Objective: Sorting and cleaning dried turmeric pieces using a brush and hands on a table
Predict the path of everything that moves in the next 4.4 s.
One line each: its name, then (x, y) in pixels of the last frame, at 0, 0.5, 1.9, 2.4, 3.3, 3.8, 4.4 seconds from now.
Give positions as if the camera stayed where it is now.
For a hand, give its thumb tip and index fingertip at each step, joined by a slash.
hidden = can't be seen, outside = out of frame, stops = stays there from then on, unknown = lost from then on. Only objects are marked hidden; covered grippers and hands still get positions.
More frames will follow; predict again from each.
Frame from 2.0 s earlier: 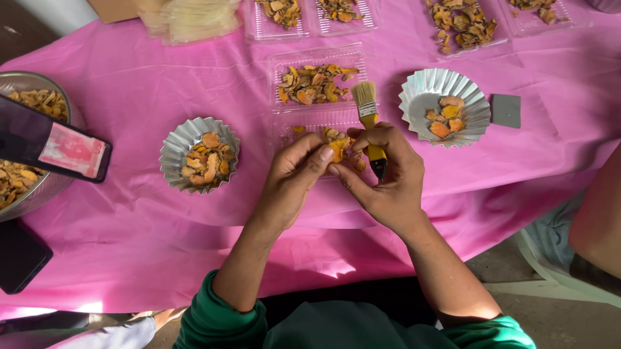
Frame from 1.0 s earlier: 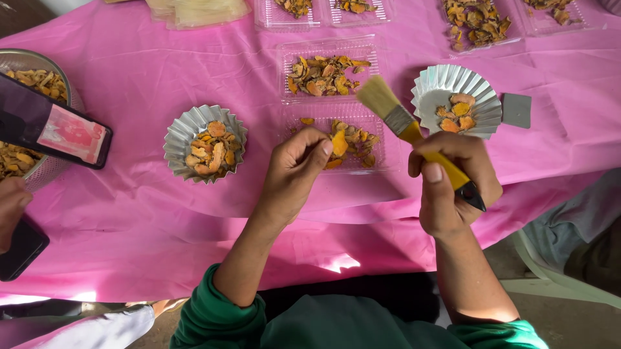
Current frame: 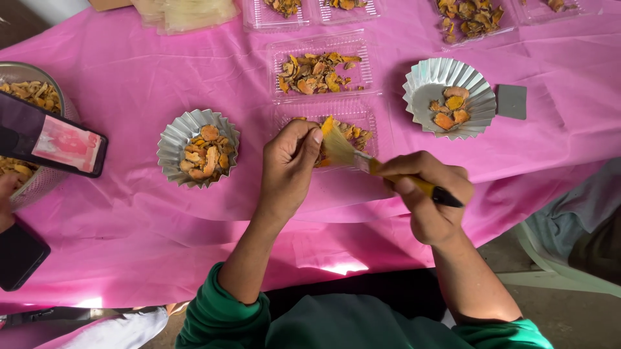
yellow-handled brush: (386, 171) (356, 126) hidden (394, 140) (380, 146) (485, 104) (403, 101)
round turmeric slice: (327, 127) (333, 143) hidden (346, 154) (357, 167) (454, 115) hidden
left hand: (318, 131)/(325, 145) (323, 146)/(332, 156) (330, 149)/(314, 165) (339, 164)/(340, 173) (348, 164)/(350, 180) (352, 201)/(354, 208) (357, 250)/(352, 246)
right hand: (406, 177)/(389, 170) (339, 155)/(336, 148) (438, 153)/(372, 203) (378, 173)/(372, 154) (353, 171)/(352, 159) (443, 134)/(451, 125) (394, 130)/(382, 128)

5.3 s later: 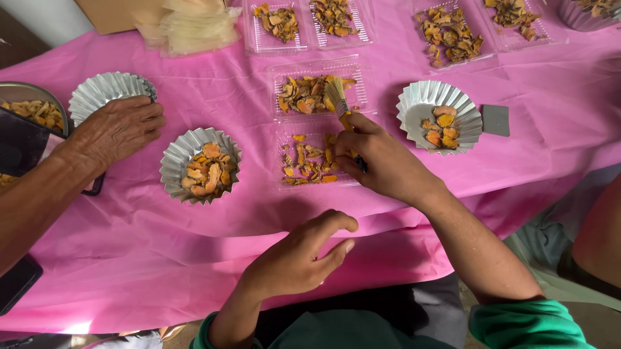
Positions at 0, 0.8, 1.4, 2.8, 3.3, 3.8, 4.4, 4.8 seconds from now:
yellow-handled brush: (346, 121) (358, 111) (367, 127) (403, 186) (390, 192) (391, 154) (374, 146) (374, 144)
long turmeric piece: hidden (336, 147) (345, 142) (332, 140) (339, 136) (373, 157) (361, 168) (341, 153)
left hand: (351, 245)/(356, 233) (314, 187)/(321, 181) (338, 155)/(343, 163) (322, 145)/(327, 157) (329, 146)/(333, 155) (345, 166)/(351, 166) (333, 172)/(342, 165) (335, 168)/(337, 170)
right hand: (339, 162)/(338, 160) (342, 152)/(338, 144) (345, 147)/(347, 143) (398, 195)/(383, 193) (399, 199)/(383, 195) (366, 164)/(366, 151) (367, 183)/(353, 173) (364, 176)/(357, 184)

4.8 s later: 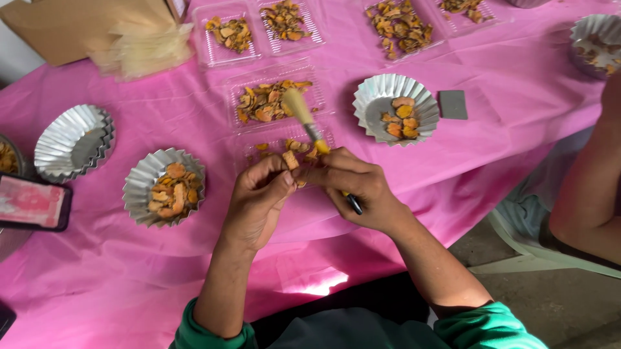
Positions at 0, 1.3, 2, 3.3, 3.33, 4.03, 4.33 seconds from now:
yellow-handled brush: (321, 147) (341, 180) (317, 142) (234, 223) (222, 230) (214, 253) (219, 245)
fluted tin of turmeric pieces: hidden outside outside outside outside (52, 341) (62, 320)
long turmeric piece: (290, 160) (275, 143) (300, 161) (382, 122) stops
left hand: (293, 175)/(295, 176) (274, 156)/(284, 161) (296, 171)/(302, 170) (168, 245)/(180, 237) (170, 250)/(188, 236) (210, 249)/(227, 251) (223, 255)/(240, 257)
right hand: (316, 180)/(311, 189) (354, 184)/(340, 190) (297, 167)/(300, 161) (246, 252)/(241, 249) (235, 265)/(233, 261) (131, 340)/outside (146, 327)/(123, 339)

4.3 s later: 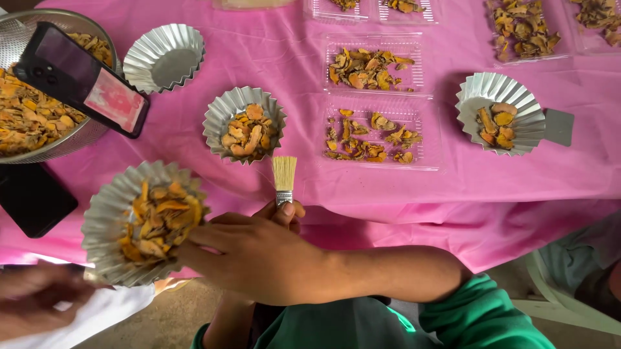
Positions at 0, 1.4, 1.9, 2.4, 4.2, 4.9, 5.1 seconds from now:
yellow-handled brush: (284, 199) (244, 221) (220, 238) (236, 231) (600, 182) (595, 193) (576, 187)
fluted tin with a few turmeric slices: (501, 113) (501, 113) (501, 113) (501, 113) (501, 113) (521, 137) (511, 138)
fluted tin of turmeric pieces: (244, 125) (244, 125) (246, 123) (487, 52) hidden hidden hidden
left hand: (287, 210)/(299, 216) (253, 216)/(263, 222) (229, 230)/(241, 233) (247, 225)/(256, 229) (358, 119)/(342, 129) (349, 127)/(345, 137) (352, 126)/(345, 132)
right hand: (219, 254)/(201, 259) (453, 138)/(453, 108) (273, 164)/(255, 157) (484, 109)/(493, 98) (569, 164)/(563, 162) (588, 170)/outside (567, 177)/(606, 171)

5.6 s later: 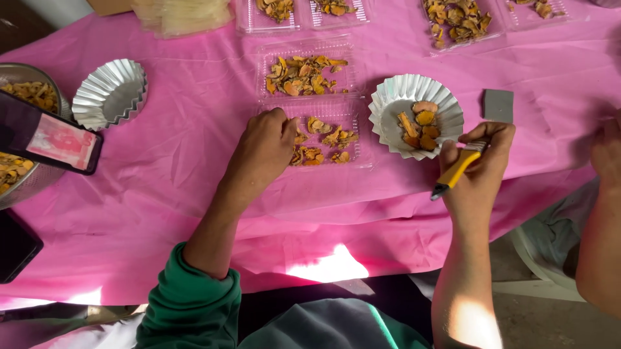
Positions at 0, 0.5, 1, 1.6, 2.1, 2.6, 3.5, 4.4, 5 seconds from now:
yellow-handled brush: (464, 163) (489, 169) (475, 166) (486, 164) (441, 150) (320, 141) (336, 139) (336, 149) (336, 151)
small turmeric piece: hidden hidden hidden (287, 113) (282, 113) (275, 109) (292, 116) (282, 111) (288, 109)
left hand: (295, 121)/(285, 137) (289, 134)/(286, 136) (294, 125)/(285, 137) (285, 119)/(285, 124) (289, 121)/(284, 128) (279, 115)/(284, 120) (293, 122)/(295, 132) (289, 119)/(295, 126) (286, 120)/(293, 126)
right hand: (459, 145)/(475, 139) (488, 137)/(483, 124) (450, 139)/(446, 133) (460, 143)/(441, 122) (405, 123)/(421, 128) (284, 128)/(289, 128) (304, 117)/(316, 103) (323, 151)/(321, 138) (322, 143)/(316, 144)

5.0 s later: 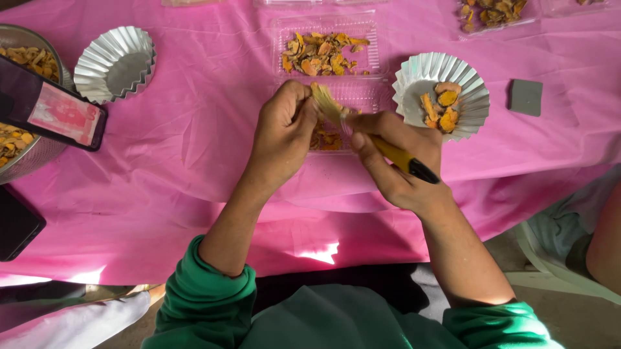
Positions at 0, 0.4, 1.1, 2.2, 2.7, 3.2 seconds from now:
yellow-handled brush: (374, 138) (389, 150) (373, 126) (426, 161) (388, 134) (502, 98)
small turmeric piece: (315, 90) (316, 92) (336, 110) (322, 108) (345, 132) (461, 91)
left hand: (312, 102)/(320, 108) (312, 96)/(318, 109) (324, 125)/(330, 127) (320, 113)/(320, 128) (345, 131)/(351, 138) (185, 131)/(177, 121)
right hand: (359, 129)/(351, 129) (364, 135)/(357, 136) (345, 124)/(341, 121) (403, 146)/(394, 155) (350, 141)/(356, 128) (459, 101)/(466, 99)

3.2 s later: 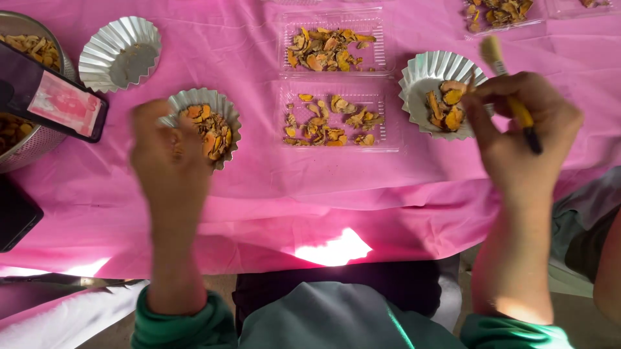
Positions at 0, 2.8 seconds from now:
left hand: (189, 121)/(182, 111) (350, 104)/(335, 106)

